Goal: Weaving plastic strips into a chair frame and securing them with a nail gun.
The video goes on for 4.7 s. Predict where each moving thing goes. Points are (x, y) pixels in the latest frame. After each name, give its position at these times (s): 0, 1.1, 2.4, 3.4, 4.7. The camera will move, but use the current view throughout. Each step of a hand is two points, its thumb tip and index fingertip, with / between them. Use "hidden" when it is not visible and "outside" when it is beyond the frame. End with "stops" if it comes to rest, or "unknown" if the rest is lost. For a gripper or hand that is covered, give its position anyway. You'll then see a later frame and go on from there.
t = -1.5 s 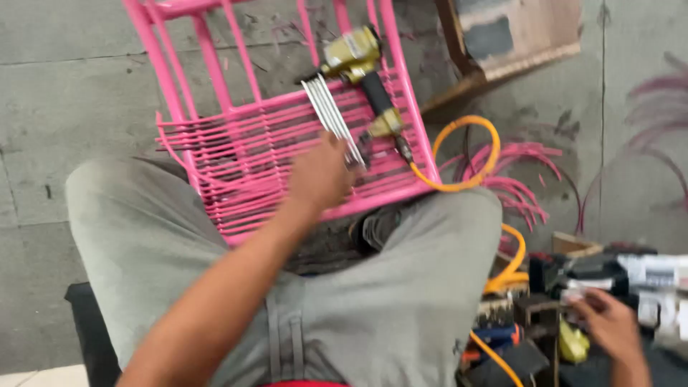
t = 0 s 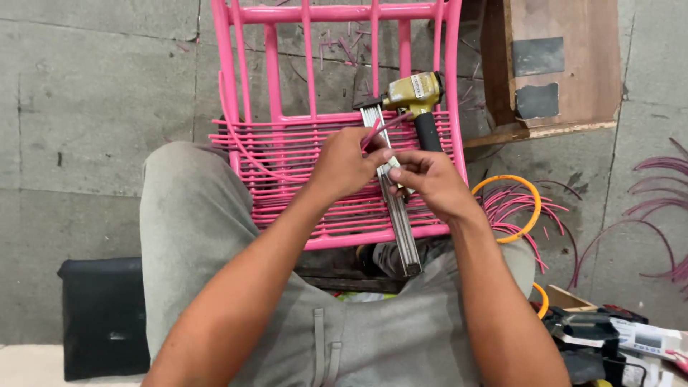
yellow pneumatic nail gun: (414, 113) (419, 112) (433, 125) (430, 113) (512, 240)
bright pink plastic strip: (249, 159) (230, 115) (269, 130) (263, 199) (304, 219)
dark purple plastic strip: (389, 123) (367, 84) hidden hidden hidden
silver strip of nails: (391, 163) (391, 149) (492, 208) hidden hidden
orange air hose: (510, 210) (510, 210) (510, 210) (510, 210) (453, 383)
left hand: (388, 149)/(380, 145) (359, 106)/(363, 99) (365, 160)/(383, 139) (424, 269)/(390, 260) (403, 279)/(379, 301)
right hand: (391, 172)/(382, 161) (393, 141)/(399, 142) (495, 212)/(488, 195) (549, 205)/(555, 192) (491, 248)/(487, 256)

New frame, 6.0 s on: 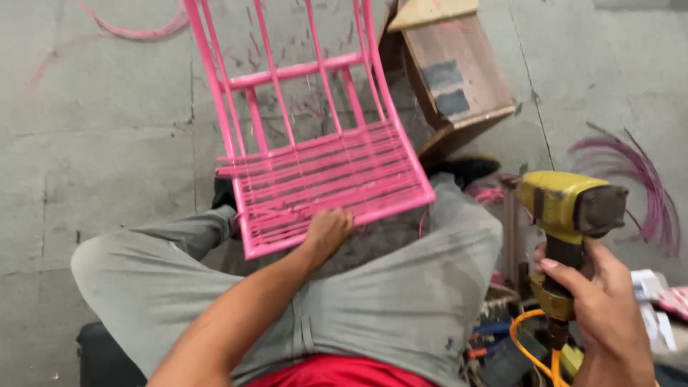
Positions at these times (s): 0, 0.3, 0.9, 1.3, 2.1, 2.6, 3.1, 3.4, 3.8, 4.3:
yellow pneumatic nail gun: (562, 231) (464, 178) (374, 192) (359, 185) stops
pink chair frame: (312, 145) (306, 157) (287, 160) stops
bright pink plastic strip: hidden hidden (223, 134) (231, 141) (235, 127) (233, 204) (240, 212) (233, 200) (285, 167) (296, 157)
dark purple plastic strip: hidden hidden hidden (346, 126) (332, 140) (314, 172) hidden hidden hidden hidden
orange air hose: (537, 344) (574, 256) (474, 206) (451, 175) stops
left hand: (343, 221)/(343, 218) (324, 245)/(329, 236) (315, 122)/(312, 128) (334, 132)/(337, 141) (328, 123)/(328, 127) (336, 139)/(330, 141) (336, 137)/(335, 140) (341, 137)/(341, 140) (352, 130)/(346, 129) (354, 129)/(344, 130)
right hand: (549, 262)/(550, 239) (470, 212)/(465, 170) (386, 202)/(368, 179) (351, 125)/(345, 121) (342, 129)/(342, 126) (347, 135)/(348, 133) (347, 135)/(348, 134) (358, 130)/(358, 130) (389, 125)/(389, 124) (364, 129)/(375, 126)

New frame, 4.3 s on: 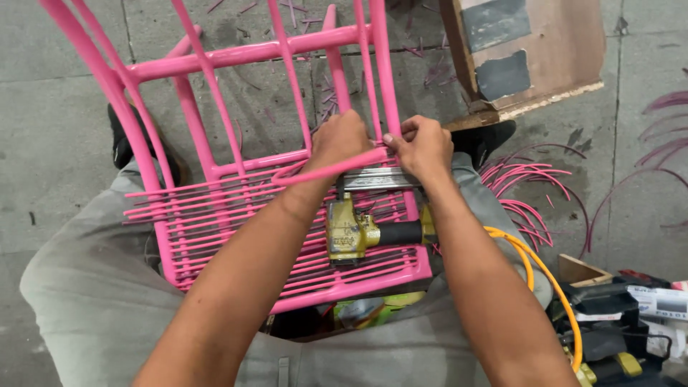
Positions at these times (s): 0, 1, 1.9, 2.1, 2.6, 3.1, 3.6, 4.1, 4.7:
yellow pneumatic nail gun: (374, 220) (440, 170) (410, 147) (410, 149) (409, 147) (406, 144) (478, 179) (419, 186) (341, 170)
bright pink plastic strip: (282, 180) (285, 179) (292, 175) (290, 176) (291, 169) (291, 165) (295, 149) (217, 172) (235, 162)
orange air hose: (525, 258) (506, 336) (483, 304) (482, 305) (478, 303) (466, 298) (520, 355) (480, 355) (418, 334)
left hand: (369, 141)/(355, 137) (360, 140)/(351, 128) (357, 133)/(351, 127) (359, 134)/(352, 128) (362, 134)/(353, 126) (358, 127)/(353, 125) (353, 135)/(349, 126) (294, 158)/(284, 148) (289, 155)/(288, 146)
right hand: (384, 138)/(401, 132) (426, 170)/(433, 204) (421, 118)/(405, 177) (419, 119)/(403, 172) (416, 119)/(398, 167) (410, 118)/(396, 161) (523, 164)/(465, 201) (444, 177)/(406, 228) (335, 147)/(319, 187)

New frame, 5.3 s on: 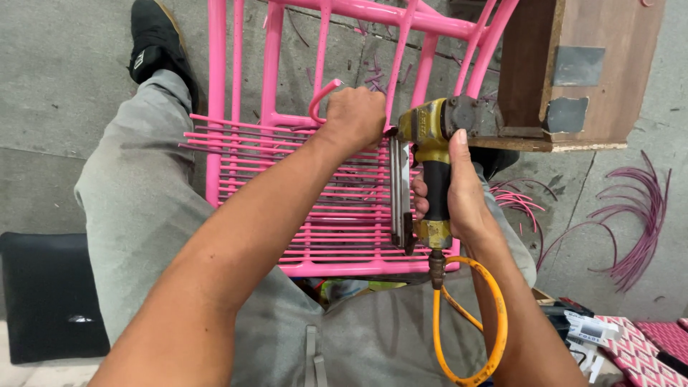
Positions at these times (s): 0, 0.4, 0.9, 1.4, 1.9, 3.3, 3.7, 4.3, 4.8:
yellow pneumatic nail gun: (432, 156) (431, 154) (432, 152) (426, 153) (454, 164) (358, 144) (356, 142) (349, 142) (414, 191)
pink chair frame: (333, 127) (333, 127) (333, 127) (342, 126) (349, 129) (337, 123) (337, 123) (337, 123) (351, 134)
bright pink plastic strip: (314, 112) (315, 111) (314, 114) (309, 112) (304, 104) (258, 110) (258, 111) (264, 112) (322, 128)
orange air hose: (471, 320) (459, 317) (467, 316) (457, 314) (469, 331) (398, 313) (398, 312) (391, 312) (434, 360)
left hand: (369, 126)/(371, 115) (370, 124)/(372, 116) (370, 125)/(370, 118) (371, 122)/(372, 116) (369, 121)/(366, 114) (304, 119)/(306, 109) (300, 123)/(306, 112) (310, 121)/(311, 109) (294, 124)/(297, 109)
right hand: (467, 133)/(424, 182) (465, 132)/(424, 185) (466, 129)/(422, 174) (451, 130)/(416, 172) (492, 150)/(441, 176) (389, 120)/(356, 172) (384, 117)/(353, 170) (366, 117)/(347, 162) (456, 176)/(408, 217)

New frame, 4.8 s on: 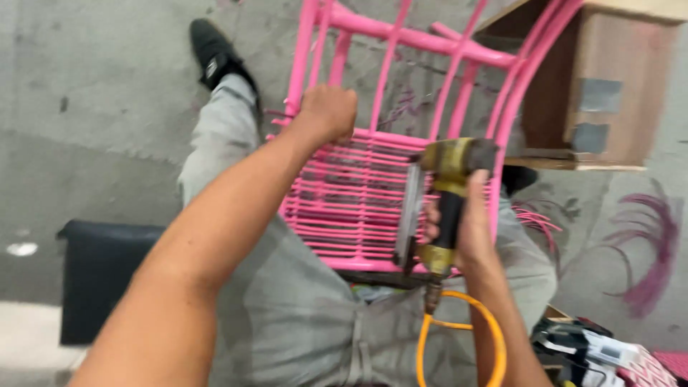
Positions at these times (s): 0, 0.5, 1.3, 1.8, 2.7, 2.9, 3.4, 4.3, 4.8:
yellow pneumatic nail gun: (448, 189) (415, 171) (361, 140) (349, 132) (343, 130) (340, 128) (334, 133) (395, 219) (379, 207)
bright pink plastic strip: (360, 133) (325, 124) (319, 120) hidden hidden hidden hidden (347, 124) (382, 139)
dark purple plastic strip: (277, 113) (234, 102) (239, 86) (241, 89) (246, 89) (247, 88) (241, 94) (207, 79) (193, 71)
orange air hose: (462, 339) (441, 325) (403, 302) (400, 298) (405, 296) (402, 296) (398, 300) (501, 291) (440, 269)
left hand: (336, 127)/(339, 115) (294, 115)/(294, 93) (294, 111)/(296, 93) (300, 114)/(297, 94) (302, 114)/(297, 91) (303, 114)/(298, 91) (301, 120)/(296, 96) (280, 108)/(284, 93) (290, 108)/(268, 81)
right hand: (488, 177)/(440, 213) (450, 159)/(406, 195) (386, 117)/(350, 156) (368, 106)/(337, 146) (358, 104)/(332, 150) (352, 102)/(329, 149) (345, 106)/(327, 151) (410, 253)/(389, 203) (441, 302)/(438, 255)

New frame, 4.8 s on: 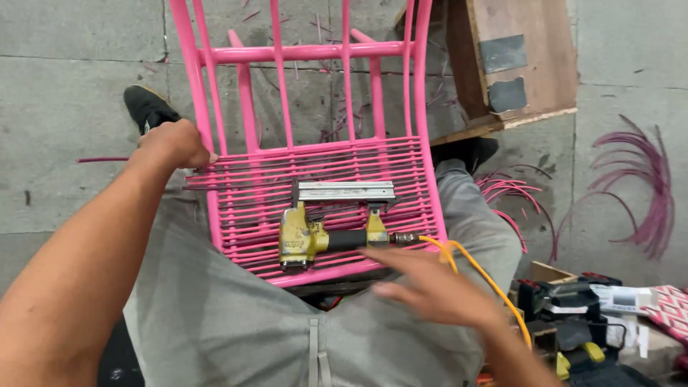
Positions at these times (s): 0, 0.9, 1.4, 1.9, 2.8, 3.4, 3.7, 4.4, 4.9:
dark purple plastic strip: (113, 160) (90, 180) (94, 170) (125, 187) (179, 217) (473, 183) (419, 171) (416, 169) (415, 166)
mauve-pink plastic strip: hidden hidden (487, 184) (622, 199) (665, 279) (596, 177) (562, 179) (576, 193) (575, 174)
left hand: (214, 159)/(189, 142) (195, 179)/(177, 173) (197, 170)/(176, 164) (165, 170)/(149, 168) (189, 227)/(171, 228) (460, 182)/(456, 171) (462, 160)/(462, 154) (464, 162)/(462, 159) (468, 171)/(463, 159)
right hand: (378, 294)/(368, 251) (461, 203)/(466, 204) (486, 210)/(491, 207) (614, 250)/(598, 251) (611, 272)/(600, 261) (505, 122)/(507, 122) (500, 122)/(505, 120) (496, 122)/(503, 122) (510, 113)/(516, 112)

